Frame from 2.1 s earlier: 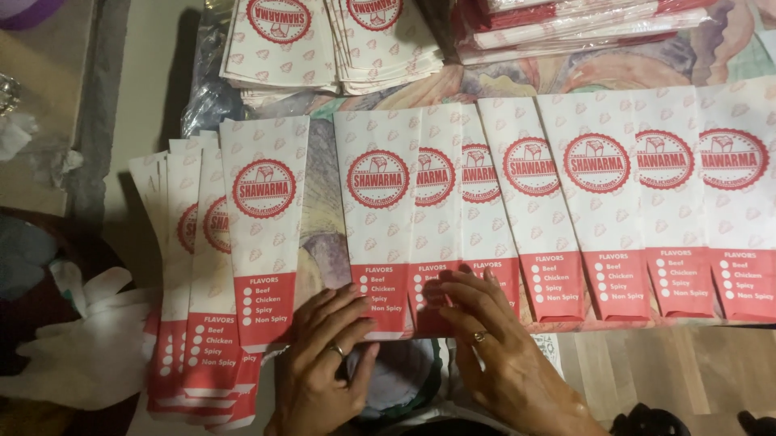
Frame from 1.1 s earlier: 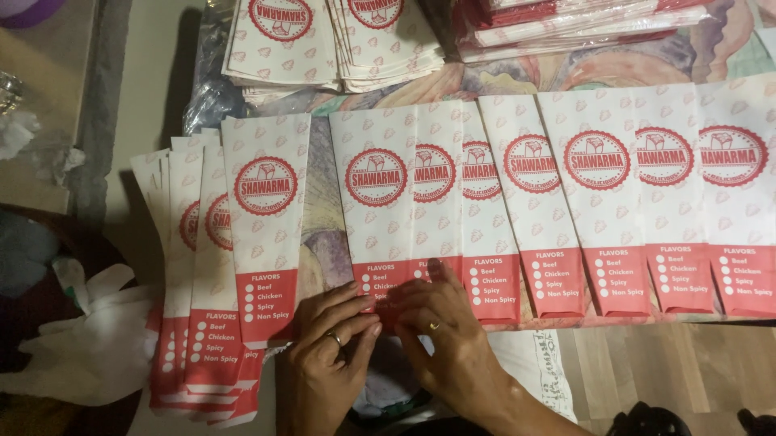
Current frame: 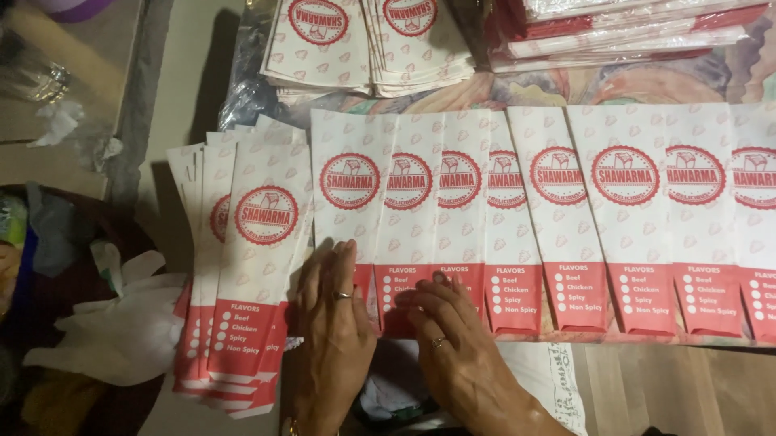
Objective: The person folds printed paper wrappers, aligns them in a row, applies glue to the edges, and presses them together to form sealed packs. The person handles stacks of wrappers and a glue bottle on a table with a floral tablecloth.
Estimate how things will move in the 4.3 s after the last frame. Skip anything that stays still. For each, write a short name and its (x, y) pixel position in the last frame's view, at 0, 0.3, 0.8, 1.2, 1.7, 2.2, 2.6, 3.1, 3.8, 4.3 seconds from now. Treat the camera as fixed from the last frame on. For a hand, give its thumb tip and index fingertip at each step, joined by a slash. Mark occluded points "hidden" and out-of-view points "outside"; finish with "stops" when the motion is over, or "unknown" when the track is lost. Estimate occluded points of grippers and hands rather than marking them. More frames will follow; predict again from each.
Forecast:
fanned stack of shawarma wrappers: (242, 260) (242, 260) (242, 260) (242, 260) (242, 260) (238, 255) (256, 232) stops
left hand: (350, 285)/(349, 245) (346, 312)/(340, 290) (338, 331)/(341, 319) (335, 323)/(337, 321) (301, 304)/(315, 302) (270, 307)/(235, 265) (332, 312)/(329, 282) (370, 316)/(383, 302) (763, 306)/(761, 310) outside
right hand: (418, 323)/(401, 309) (423, 327)/(402, 310) (350, 342)/(345, 327) (356, 325)/(351, 325) (360, 318)/(346, 315) (365, 327)/(355, 318) (410, 335)/(393, 305) (584, 328)/(590, 323) outside outside

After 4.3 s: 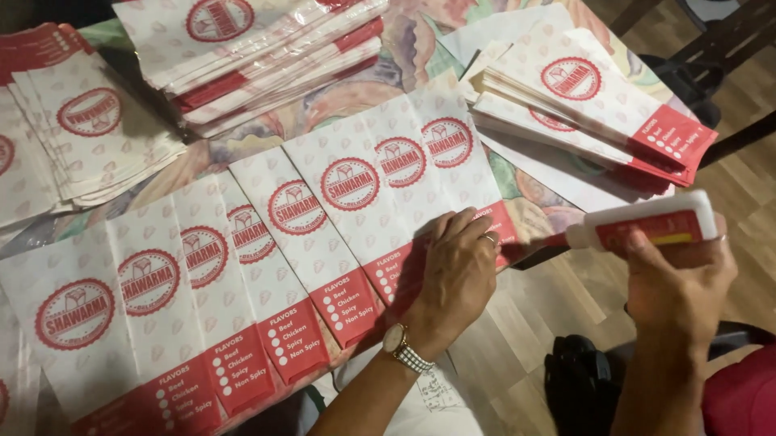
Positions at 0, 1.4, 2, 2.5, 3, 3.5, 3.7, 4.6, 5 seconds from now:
white glue bottle with red nozzle: (643, 226) (601, 260) (614, 269) (595, 264) (606, 261) (588, 273) (565, 274) (553, 279) (597, 277)
left hand: (494, 249)/(495, 249) (488, 271)/(497, 236) (500, 257)/(498, 238) (476, 255)/(497, 240) (477, 248)/(501, 227) (458, 271)/(454, 269) (461, 283)/(453, 276) (450, 276)/(457, 262) (461, 275)/(456, 269)
right hand: (636, 234)/(665, 216) (594, 272)/(637, 255) (616, 276)/(651, 286) (590, 275)/(631, 272) (603, 269)/(639, 269) (595, 282)/(625, 279) (564, 289)/(608, 265) (554, 293)/(595, 283) (603, 284)/(617, 303)

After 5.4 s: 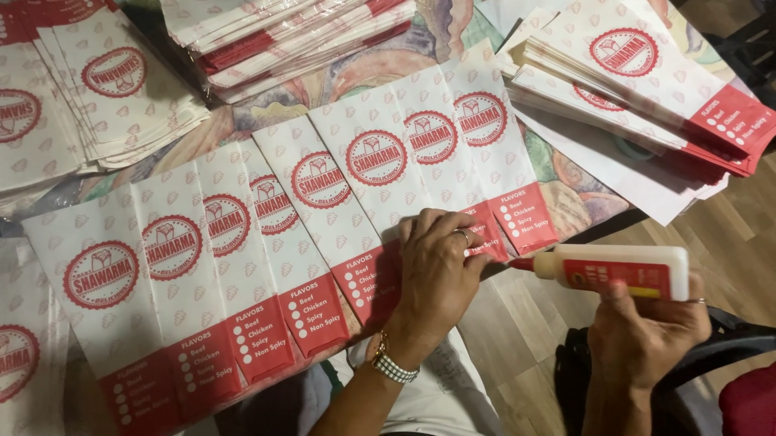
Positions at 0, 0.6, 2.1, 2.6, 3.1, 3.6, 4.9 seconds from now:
white glue bottle with red nozzle: (610, 270) (557, 267) (510, 286) (551, 278) (526, 278) (522, 286) (444, 302)
left hand: (485, 253)/(482, 248) (448, 265)/(478, 247) (412, 305)/(423, 269) (428, 288)/(422, 272) (406, 277)/(423, 268) (368, 296)/(367, 292) (347, 308)/(365, 298)
right hand: (616, 281)/(650, 279) (554, 288)/(615, 261) (507, 307)/(557, 274) (555, 294)/(606, 277) (530, 298)/(581, 269) (530, 301)/(562, 289) (447, 320)/(476, 294)

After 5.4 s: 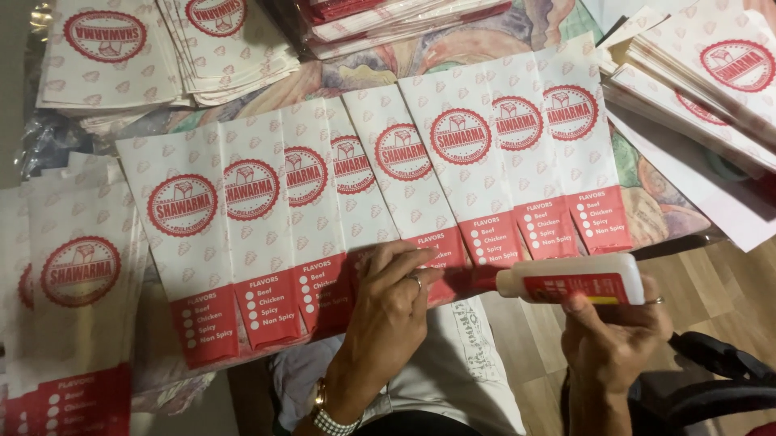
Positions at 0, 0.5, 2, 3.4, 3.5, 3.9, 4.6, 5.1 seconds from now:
white glue bottle with red nozzle: (567, 281) (498, 291) (492, 291) (431, 300) (422, 304) (372, 312) (377, 314) (283, 333)
left hand: (427, 275)/(439, 271) (391, 309)/(386, 291) (349, 308)/(383, 287) (324, 320)/(321, 303) (322, 319)/(318, 304) (294, 319)/(307, 328) (265, 336)/(264, 323) (251, 361)/(257, 334)
right hand: (571, 292)/(600, 291) (505, 309)/(537, 283) (492, 308)/(527, 284) (428, 316)/(459, 297) (421, 322)/(454, 296) (370, 333)/(399, 303) (376, 337)/(405, 302) (285, 357)/(301, 316)

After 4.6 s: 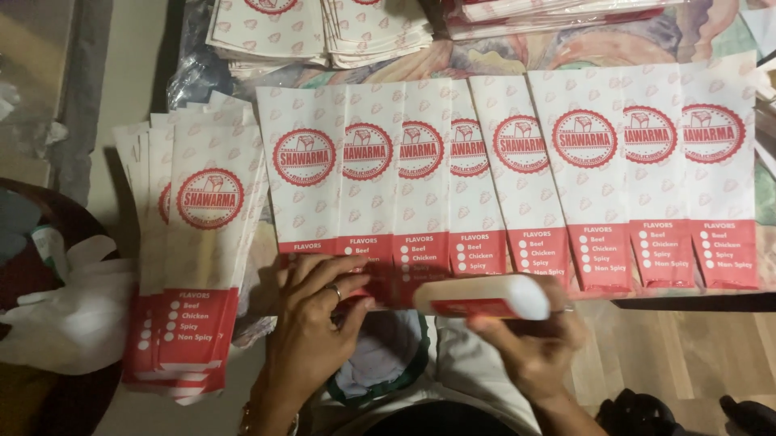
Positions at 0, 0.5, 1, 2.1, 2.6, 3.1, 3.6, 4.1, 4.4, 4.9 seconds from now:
white glue bottle with red nozzle: (479, 297) (394, 294) (475, 293) (401, 296) (485, 293) (366, 295) (351, 290) (352, 293) (348, 293) (330, 278)
red and white shawarma wrapper: (306, 197) (306, 197) (306, 197) (306, 197) (306, 197) (317, 199) (317, 199) (316, 200) (317, 199) (325, 191)
left hand: (368, 295)/(369, 282) (352, 314)/(361, 291) (365, 297)/(363, 284) (328, 301)/(333, 322) (322, 288)/(340, 270) (296, 312)/(294, 281) (301, 315)/(295, 277) (292, 306)/(299, 276) (271, 305)/(298, 273) (265, 306)/(292, 275)
right hand: (475, 319)/(510, 291) (392, 317)/(414, 282) (473, 312)/(509, 288) (398, 319)/(425, 289) (484, 311)/(520, 293) (360, 323)/(384, 280) (345, 319)/(361, 277) (346, 321)/(368, 276) (343, 321)/(363, 277) (328, 311)/(348, 261)

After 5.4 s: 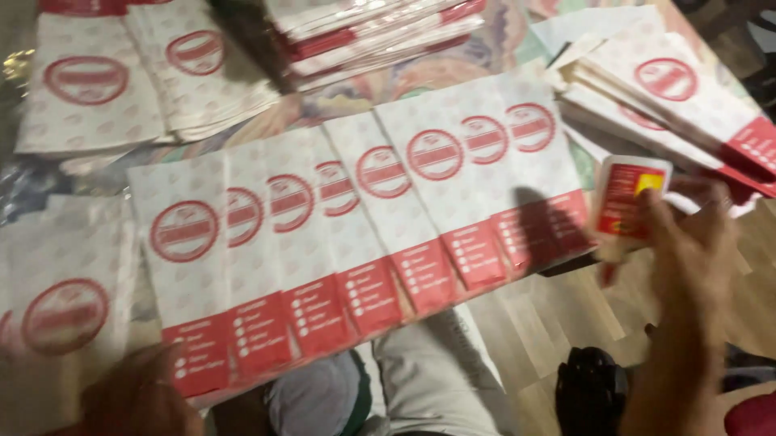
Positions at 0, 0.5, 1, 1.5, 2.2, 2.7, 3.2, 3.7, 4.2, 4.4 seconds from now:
white glue bottle with red nozzle: (627, 208) (642, 170) (651, 175) stops
left hand: (169, 369)/(179, 341) (515, 249)/(521, 239) (627, 241)/(622, 236) (616, 244)/(616, 238) (557, 258)/(581, 218) (562, 245)/(567, 245) (550, 254)/(561, 246) (581, 228)/(574, 239) (558, 233)/(574, 223) (566, 230)/(574, 221)
right hand: (645, 194)/(665, 189) (643, 180)/(649, 181) (625, 230)/(631, 216) (620, 237)/(631, 221) (591, 246)/(607, 223) (594, 243)/(601, 228) (602, 234)/(598, 226) (594, 227)/(606, 225) (588, 223)/(607, 214) (592, 220)/(606, 215)

